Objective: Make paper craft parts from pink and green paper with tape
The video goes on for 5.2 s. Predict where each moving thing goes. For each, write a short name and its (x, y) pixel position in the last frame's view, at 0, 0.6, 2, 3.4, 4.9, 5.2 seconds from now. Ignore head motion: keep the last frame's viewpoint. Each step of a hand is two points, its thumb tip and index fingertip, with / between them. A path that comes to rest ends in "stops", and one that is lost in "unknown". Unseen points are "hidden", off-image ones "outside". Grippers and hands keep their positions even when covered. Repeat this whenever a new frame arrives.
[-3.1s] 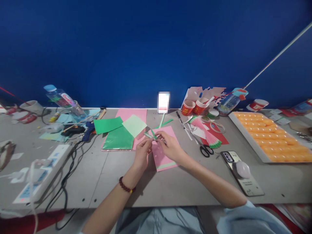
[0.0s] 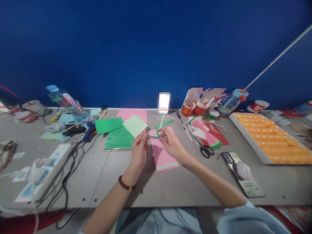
green paper strip: (154, 136) (153, 137) (151, 136) (157, 138) (160, 141) (159, 140)
roll of white double-sided tape: (164, 138) (164, 139) (162, 140) (168, 144) stops
left hand: (146, 135)/(148, 136) (143, 133)/(146, 135) (153, 138)/(151, 147) (160, 141)/(156, 151) (164, 144)/(162, 152) (161, 142)/(158, 153)
right hand: (161, 137)/(157, 131) (161, 138)/(157, 132) (158, 138)/(155, 133) (164, 143)/(162, 137) (167, 144)/(166, 139) (167, 144)/(167, 140)

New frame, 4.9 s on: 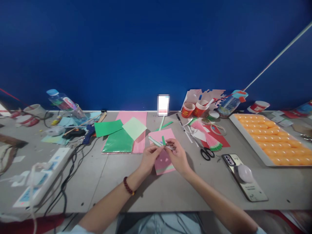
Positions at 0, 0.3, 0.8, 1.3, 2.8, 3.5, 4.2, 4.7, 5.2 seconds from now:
left hand: (163, 147)/(161, 155) (160, 145)/(157, 156) (164, 148)/(164, 148) (162, 146)/(159, 155) (162, 146)/(162, 151) (160, 146)/(158, 155) (162, 147)/(163, 148) (162, 146)/(161, 154) (162, 147)/(160, 153)
right hand: (166, 147)/(166, 142) (166, 147)/(166, 143) (166, 148)/(165, 143) (166, 148)/(165, 143) (164, 147)/(164, 150) (165, 146)/(163, 149) (165, 146)/(163, 147) stops

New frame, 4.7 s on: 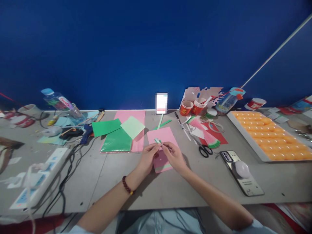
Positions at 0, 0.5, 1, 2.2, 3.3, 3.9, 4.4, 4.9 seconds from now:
roll of white double-sided tape: (167, 148) (167, 147) (168, 146) (165, 148) (165, 144) (170, 139) stops
left hand: (161, 145)/(159, 152) (161, 145)/(159, 151) (162, 147)/(163, 147) (158, 145)/(158, 147) (159, 144)/(159, 142) (162, 147)/(160, 144) stops

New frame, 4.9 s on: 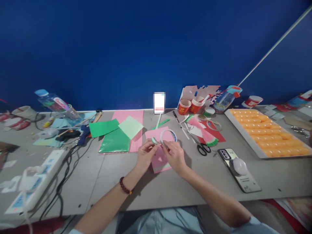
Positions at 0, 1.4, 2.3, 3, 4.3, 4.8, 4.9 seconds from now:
green paper strip: (154, 140) (154, 141) (155, 140) (155, 139) (154, 134) stops
roll of white double-sided tape: (169, 138) (168, 139) (168, 140) (164, 144) (162, 147) stops
left hand: (160, 146)/(160, 144) (160, 147)/(160, 145) (161, 147)/(160, 146) (158, 145)/(158, 147) (158, 145)/(156, 133) (157, 146)/(153, 133) (157, 146)/(153, 133)

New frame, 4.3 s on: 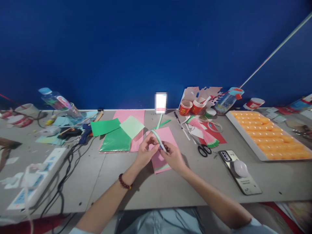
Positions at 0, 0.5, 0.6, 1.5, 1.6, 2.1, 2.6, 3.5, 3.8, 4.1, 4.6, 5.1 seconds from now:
green paper strip: (156, 134) (155, 134) (155, 134) (156, 136) (156, 136) (156, 136) (156, 139) (153, 146) (152, 146) (151, 146) (151, 143) (152, 142)
roll of white double-sided tape: (163, 147) (163, 147) (163, 147) (164, 149) (164, 149) (164, 149) (167, 144) (169, 143) (168, 143) (167, 144) (166, 144) (164, 146)
left hand: (159, 145)/(157, 133) (158, 146)/(154, 133) (158, 146)/(154, 133) (157, 146)/(157, 138) (157, 146)/(157, 138) (156, 146)/(157, 140) (157, 146)/(157, 140) (157, 149)/(160, 148) (157, 150)/(159, 149) (156, 149)/(159, 148) (155, 146)/(157, 146) (155, 145)/(155, 148)
right hand: (161, 150)/(158, 144) (162, 149)/(158, 147) (162, 149)/(158, 148) (160, 149)/(158, 151) (160, 149)/(157, 151) (161, 149)/(158, 151) (163, 149)/(160, 142) (164, 151)/(161, 143) (164, 152)/(161, 144) stops

